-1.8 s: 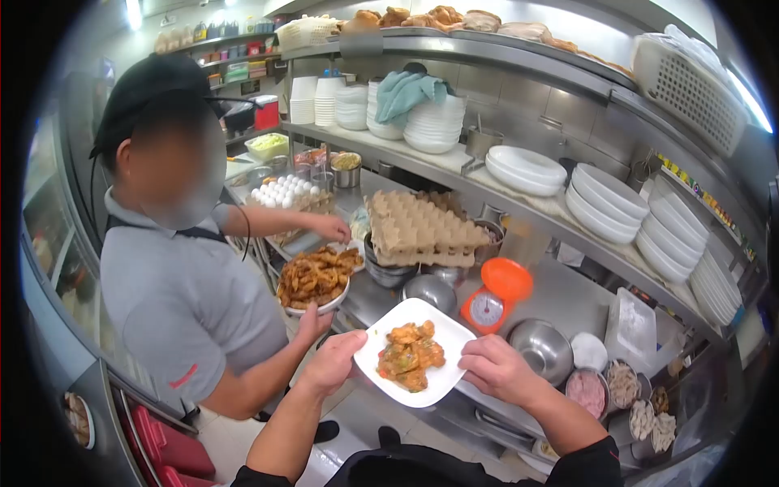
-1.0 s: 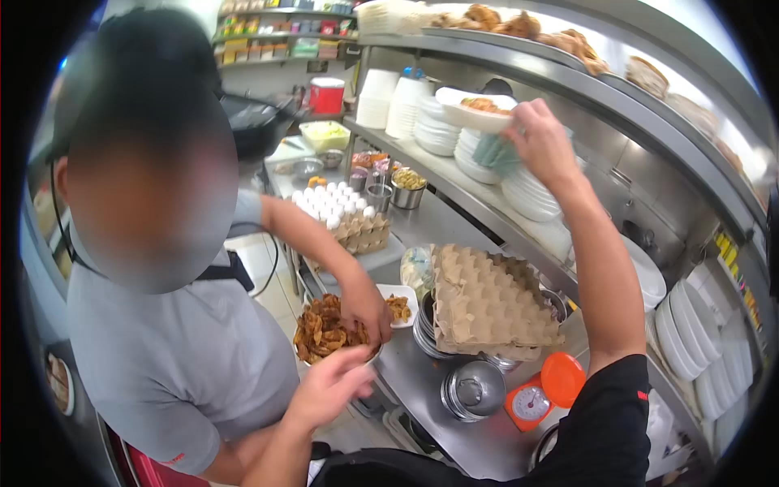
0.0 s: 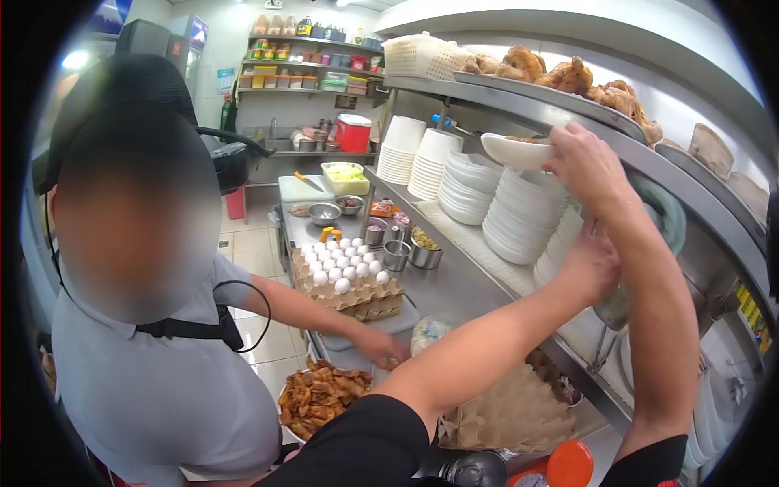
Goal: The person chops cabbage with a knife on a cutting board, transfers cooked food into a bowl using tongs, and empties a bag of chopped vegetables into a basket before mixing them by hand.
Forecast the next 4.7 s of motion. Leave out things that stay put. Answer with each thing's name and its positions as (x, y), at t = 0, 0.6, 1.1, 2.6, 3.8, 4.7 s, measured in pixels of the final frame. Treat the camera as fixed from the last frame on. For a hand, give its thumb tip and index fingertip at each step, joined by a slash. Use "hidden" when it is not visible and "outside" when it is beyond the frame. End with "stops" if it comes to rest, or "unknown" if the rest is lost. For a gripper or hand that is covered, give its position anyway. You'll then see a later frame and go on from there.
teal cloth: (660, 213) (643, 258) (600, 305) (540, 283) stops
clear plastic bag of chopped cabbage: (431, 334) (431, 334) (431, 334) (431, 334) (428, 337) (410, 349)
left hand: (629, 249)/(637, 231) (619, 273)/(636, 243) (620, 228)/(621, 192) (306, 188)/(308, 172) (406, 310)/(416, 311) (392, 339)/(396, 336)
right hand: (551, 163)/(562, 148) (549, 160)/(547, 162) (573, 222)/(585, 158) (375, 344)/(399, 323) (420, 348)/(439, 352) (400, 333)/(398, 342)

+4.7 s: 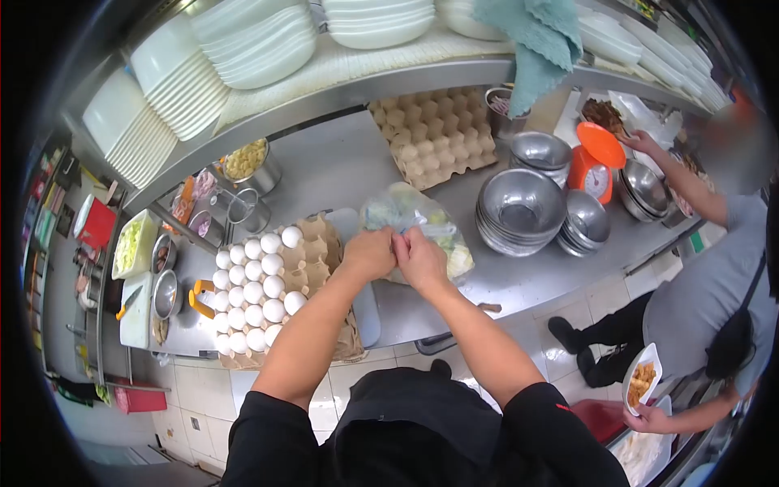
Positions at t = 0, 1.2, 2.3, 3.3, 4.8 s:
empty cardboard egg trays: (436, 134) (384, 144) (352, 153) stops
clear plastic bag of chopped cabbage: (416, 235) (428, 222) (404, 233) (396, 246) (391, 250)
left hand: (395, 255)/(387, 247) (344, 148)/(345, 157) (407, 249)/(389, 229) (366, 242)/(365, 228) (401, 211)/(403, 218)
right hand: (394, 241)/(406, 247) (414, 288)/(424, 275) (412, 208)/(415, 215) (402, 235)/(406, 223) (424, 308)/(424, 294)

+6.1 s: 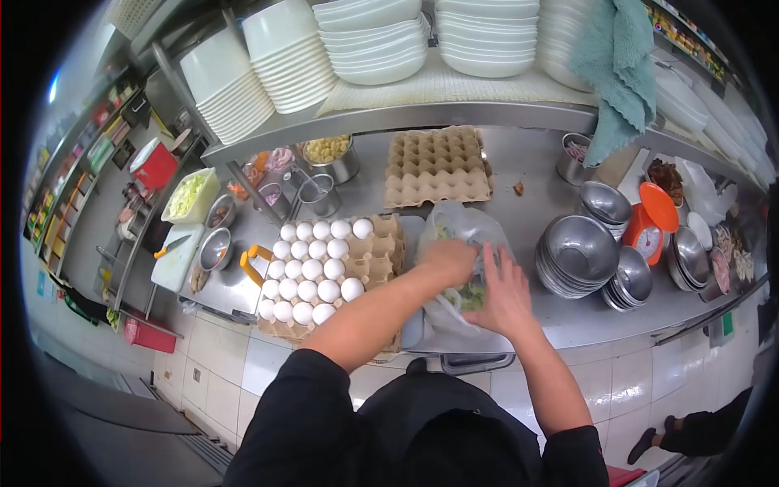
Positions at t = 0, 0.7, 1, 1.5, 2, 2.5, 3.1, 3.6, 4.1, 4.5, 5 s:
clear plastic bag of chopped cabbage: (463, 270) (464, 299) (463, 288) (534, 301) (200, 309) (163, 257) (194, 245) (196, 259) (196, 259) (196, 259) (179, 253)
small clear bag of broccoli: (469, 292) (458, 226) (501, 218) (334, 260) hidden hidden hidden hidden hidden hidden hidden
white plastic basket of chopped cabbage: (190, 196) (190, 196) (190, 196) (190, 196) (190, 196) (190, 196) (190, 196) (189, 198) (158, 215) (160, 244) (159, 250)
left hand: (469, 273)/(467, 246) (424, 149)/(423, 161) (488, 185)/(484, 192) (265, 268)/(275, 249) (174, 342)/(180, 300) (141, 291)/(140, 262) (160, 261)/(162, 243) (171, 206)/(174, 206) (136, 229)/(139, 226) (138, 277)/(142, 280) (132, 256)/(138, 256)
right hand: (467, 318)/(491, 246) (484, 316)/(497, 297) (471, 333)/(491, 317) (567, 288)/(575, 266) (131, 317)/(133, 285) (126, 230)/(134, 223) (180, 226)/(183, 219) (194, 206)/(201, 201) (173, 207)/(179, 203) (178, 213)/(186, 205) (168, 230)/(169, 228)

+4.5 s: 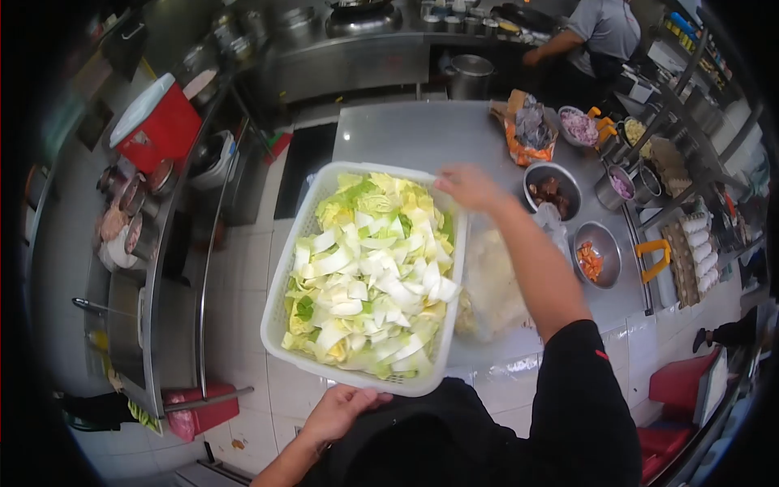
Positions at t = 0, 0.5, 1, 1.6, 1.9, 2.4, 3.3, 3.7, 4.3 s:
clear plastic bag of chopped cabbage: (497, 286) (511, 282) (460, 184) (371, 300) (359, 296) (369, 260) (369, 241) (382, 264) (364, 236)
left hand: (376, 397)/(380, 395) (411, 363)/(409, 349) (351, 205)/(415, 231) (302, 298)/(309, 264) (306, 209)/(319, 187) (308, 170)/(327, 164) (326, 168)/(342, 157) (377, 193)/(381, 170) (349, 120)/(342, 121)
right hand: (436, 193)/(437, 173) (554, 240)/(553, 234) (489, 44)/(468, 48) (426, 320)/(450, 292) (376, 213)/(389, 204) (422, 163)/(411, 168) (412, 180)/(394, 181) (443, 165)/(394, 172) (473, 179)/(417, 179)

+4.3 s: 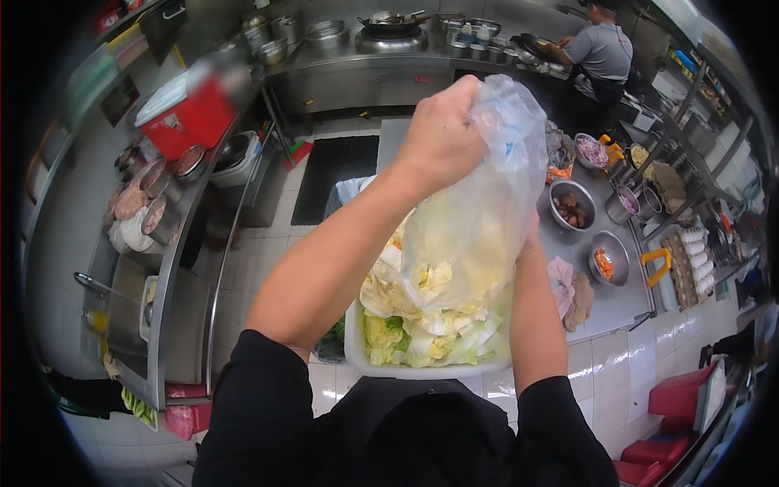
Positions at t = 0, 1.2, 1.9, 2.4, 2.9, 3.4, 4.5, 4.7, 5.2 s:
clear plastic bag of chopped cabbage: (472, 207) (436, 254) (526, 153) (452, 117) (263, 176) (347, 221) stops
left hand: (489, 115)/(481, 115) (432, 223)/(427, 199) (493, 79)/(473, 59) (381, 42)/(383, 30) (218, 195)/(216, 188) (341, 207)/(336, 206) (391, 181)/(392, 167) (395, 174)/(393, 159) (391, 177)/(389, 165)
right hand: (530, 181)/(482, 179) (483, 217)/(463, 218) (489, 202)/(473, 199) (459, 220)/(458, 210) (503, 205)/(491, 207) (517, 203)/(501, 196) (532, 315)/(545, 304) (520, 318)/(528, 304) (504, 311)/(503, 305)

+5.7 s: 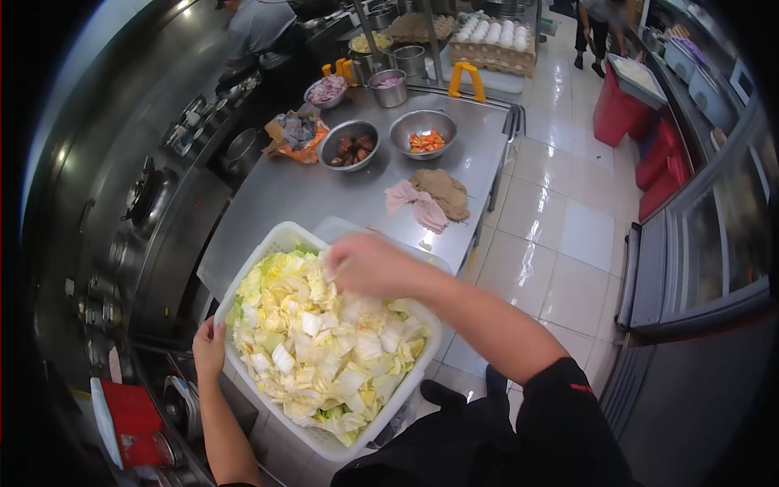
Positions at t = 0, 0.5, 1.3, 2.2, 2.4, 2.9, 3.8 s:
left hand: (222, 326)/(217, 318) (215, 345)/(211, 339) (219, 400)/(219, 398) (222, 320)/(213, 315) (221, 319)/(214, 313) (219, 319)/(212, 318) (215, 317)/(221, 314)
right hand: (341, 281)/(334, 273) (408, 266)/(401, 254) (381, 265)/(383, 252) (271, 299)/(290, 261) (246, 293)/(256, 256) (424, 338)/(446, 323) (396, 387)/(422, 399)

